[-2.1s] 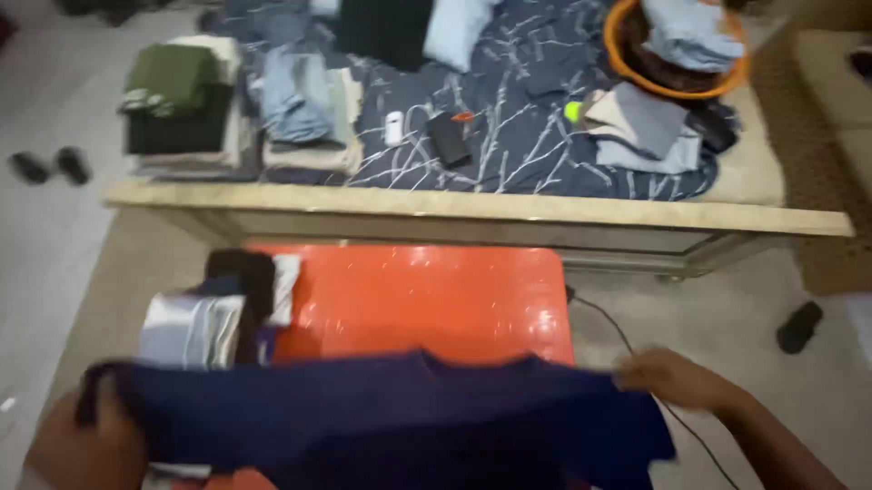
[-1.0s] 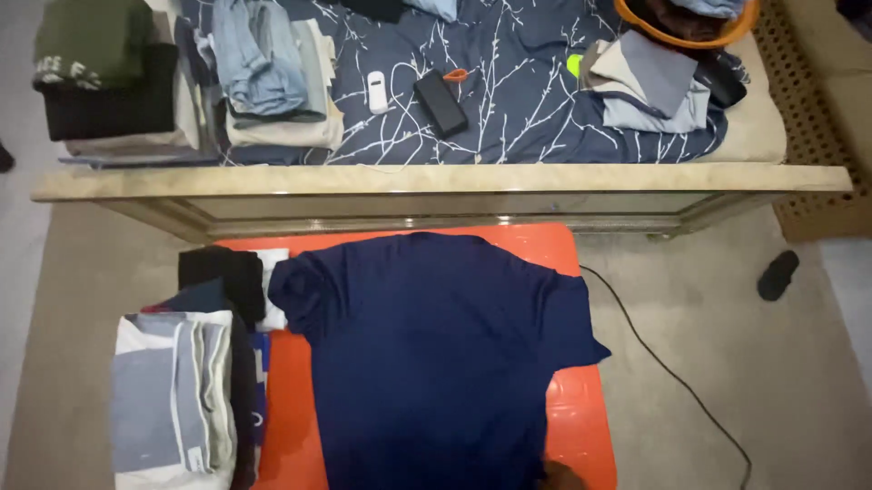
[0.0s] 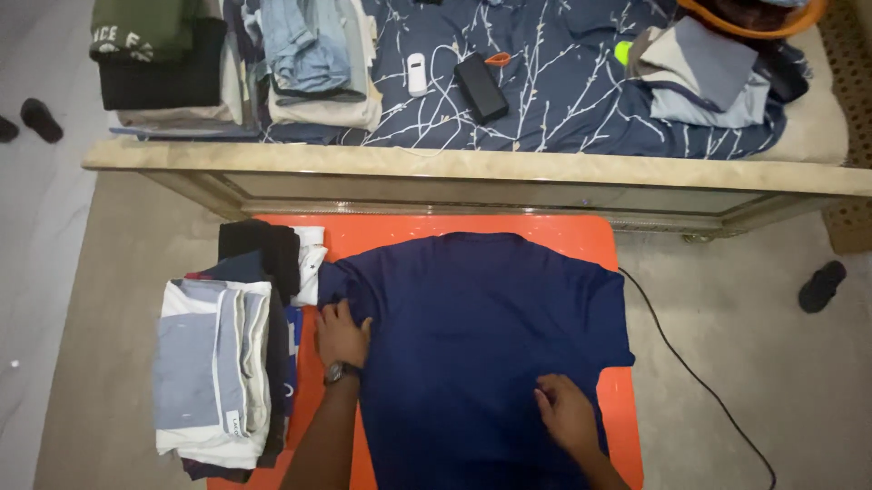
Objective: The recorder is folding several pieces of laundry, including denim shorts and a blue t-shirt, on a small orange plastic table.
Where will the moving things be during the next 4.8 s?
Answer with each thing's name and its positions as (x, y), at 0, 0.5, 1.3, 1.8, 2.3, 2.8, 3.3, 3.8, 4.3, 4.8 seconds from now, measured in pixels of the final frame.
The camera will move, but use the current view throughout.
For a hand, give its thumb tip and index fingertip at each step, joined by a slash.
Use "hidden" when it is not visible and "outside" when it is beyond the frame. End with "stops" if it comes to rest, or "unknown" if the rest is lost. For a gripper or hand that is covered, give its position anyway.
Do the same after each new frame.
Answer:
navy blue t-shirt: (481, 370) (479, 370) (477, 363) (477, 367) (476, 362) (481, 355) (482, 360) (474, 358) (477, 348) (482, 337)
left hand: (366, 319)/(341, 302) (326, 325)/(325, 324) (355, 327)/(338, 307) (311, 278)/(306, 274) (387, 286)/(381, 279) (364, 355)/(358, 344) (363, 354)/(360, 341) (367, 248)/(360, 249) (421, 234)/(417, 229) (520, 354)/(520, 344)
right hand: (538, 390)/(542, 380) (497, 382)/(499, 374) (384, 326)/(381, 322) (365, 349)/(376, 352) (450, 363)/(444, 361) (441, 332)/(445, 324) (464, 371)/(467, 356) (477, 390)/(483, 356) (490, 389)/(490, 360) (625, 373)/(616, 388)

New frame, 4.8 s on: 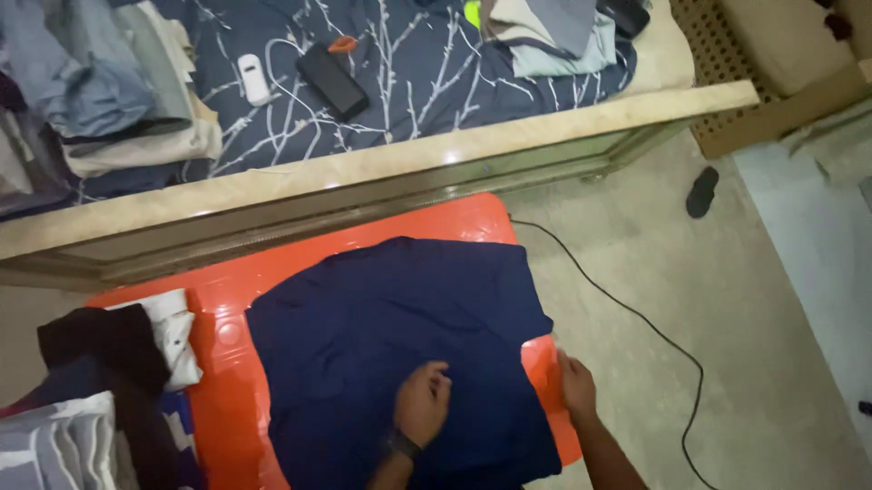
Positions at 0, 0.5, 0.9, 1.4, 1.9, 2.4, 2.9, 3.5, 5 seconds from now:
navy blue t-shirt: (403, 370) (420, 370) (422, 376) (421, 378) (424, 377) (410, 384) (404, 378) (399, 376) (399, 383)
left hand: (446, 378)/(445, 366) (491, 355)/(485, 345) (534, 322)/(509, 281) (516, 292)/(500, 278) (534, 342)/(523, 279) (450, 384)/(443, 373) (439, 327)/(431, 319) (422, 307)/(403, 289) (285, 313)/(263, 300)
right hand: (559, 353)/(555, 368) (558, 306)/(558, 306) (514, 370)/(510, 348) (524, 301)/(521, 294) (534, 278)/(536, 276) (489, 318)/(483, 305) (502, 367)/(512, 370) (524, 428)/(532, 400) (509, 325)/(513, 326)

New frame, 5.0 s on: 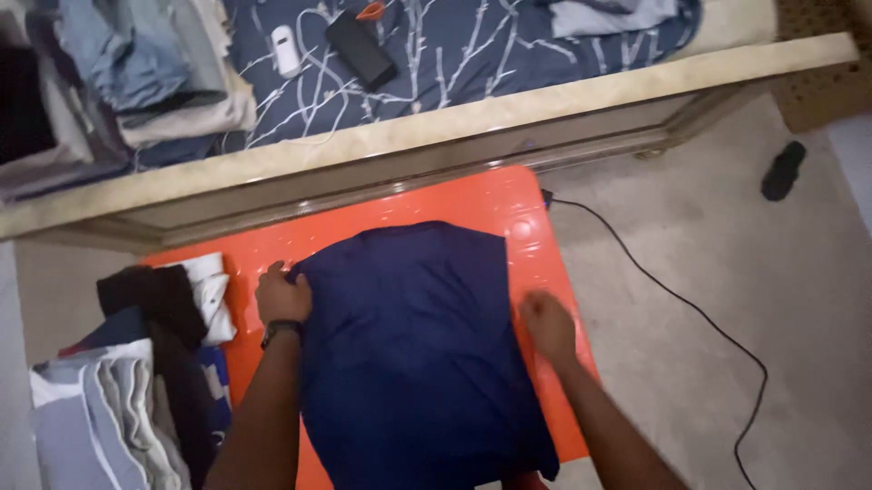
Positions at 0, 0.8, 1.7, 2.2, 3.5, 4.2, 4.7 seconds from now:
navy blue t-shirt: (414, 354) (435, 330) (423, 325) (422, 327) (422, 320) stops
left hand: (301, 276)/(281, 263) (277, 220)/(273, 222) (290, 332)/(284, 325) (279, 336)/(271, 327) (287, 322)/(282, 309) (317, 220)/(312, 221) (398, 225)/(385, 211)
right hand: (526, 301)/(531, 302) (526, 179)/(534, 176) (345, 249)/(356, 223) (346, 237)/(346, 224) (365, 308)/(356, 265) (436, 287)/(431, 275) (463, 284)/(460, 277)

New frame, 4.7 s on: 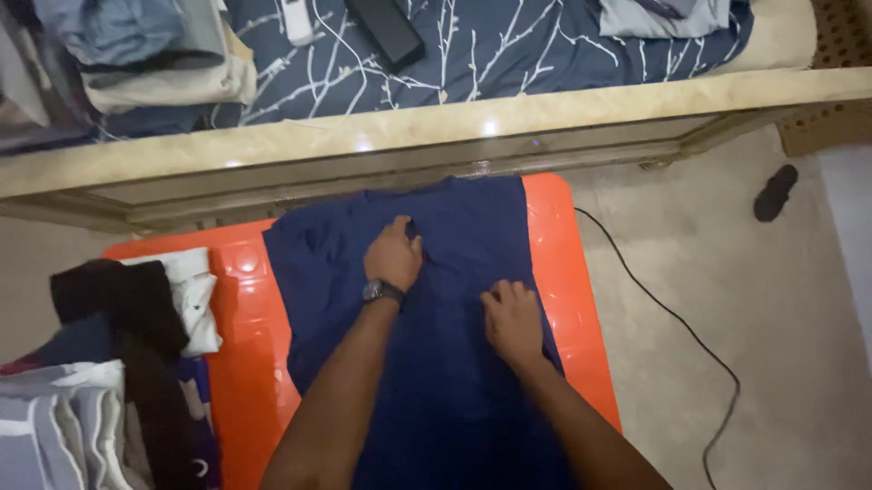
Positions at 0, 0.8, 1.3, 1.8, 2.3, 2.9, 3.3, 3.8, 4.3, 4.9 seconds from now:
navy blue t-shirt: (425, 338) (435, 337) (425, 372) (436, 364) (436, 364) (428, 359) (431, 368) (440, 362) (443, 357) (441, 351)
left hand: (422, 236)/(407, 219) outside outside outside (291, 399)/(268, 384) (281, 355)/(270, 353) (311, 343)/(294, 320) (304, 344)/(293, 329) (309, 317)/(298, 316) (332, 312)/(319, 302)
right hand: (488, 306)/(485, 298) (560, 480)/(567, 453) (582, 477)/(581, 470) outside outside outside outside outside outside outside

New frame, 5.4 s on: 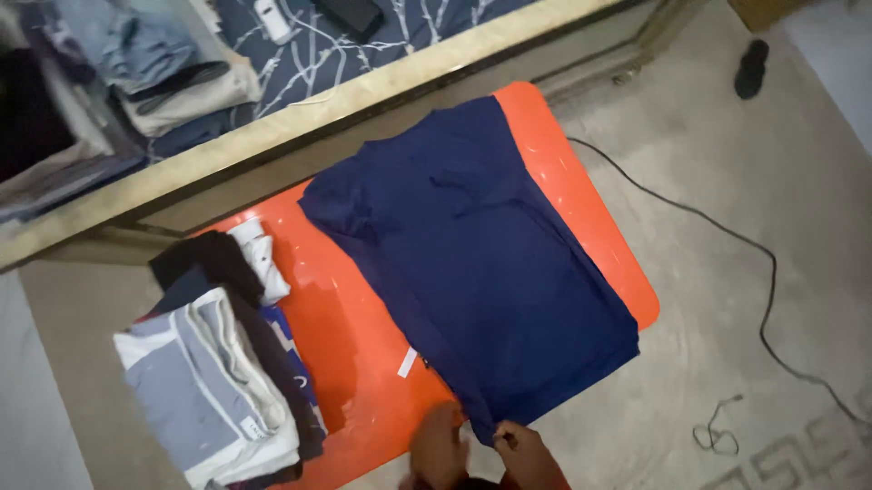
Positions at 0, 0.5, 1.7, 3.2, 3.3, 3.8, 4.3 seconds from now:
left hand: (459, 428)/(454, 404) (478, 460)/(468, 442) (429, 406)/(426, 406) (504, 427)/(492, 409) (494, 430)/(482, 420) (492, 443)/(478, 423) (477, 438)/(472, 416)
right hand: (495, 438)/(496, 436) (490, 441)/(492, 447) (499, 450)/(497, 444) (543, 405)/(530, 400) (544, 405)/(530, 399) (539, 414)/(525, 404) (545, 415)/(529, 407)

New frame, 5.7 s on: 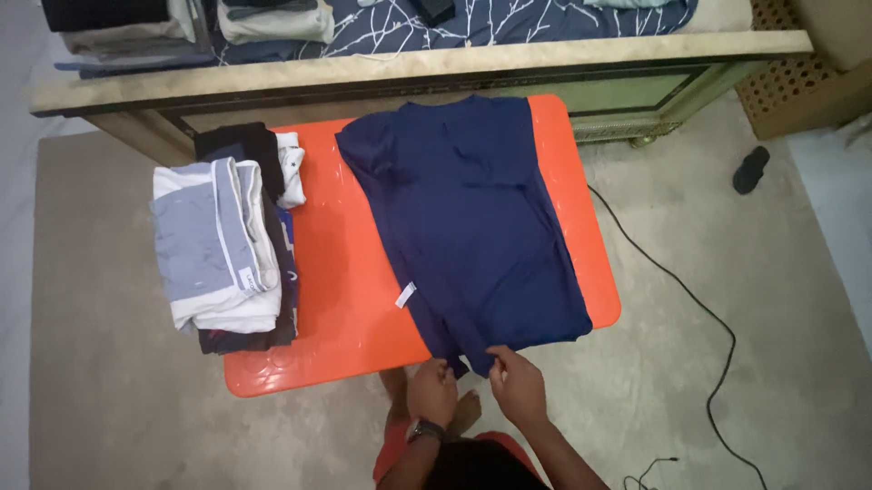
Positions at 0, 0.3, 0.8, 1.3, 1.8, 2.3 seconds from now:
left hand: (448, 370)/(445, 363) (448, 335)/(439, 338) (442, 342)/(435, 338) (444, 348)/(434, 335) (449, 361)/(445, 357) (459, 361)/(451, 354)
right hand: (492, 365)/(490, 351) (496, 365)/(494, 353) (479, 422)/(481, 395) (471, 382)/(471, 382) (500, 373)/(502, 391) (477, 377)/(482, 364)

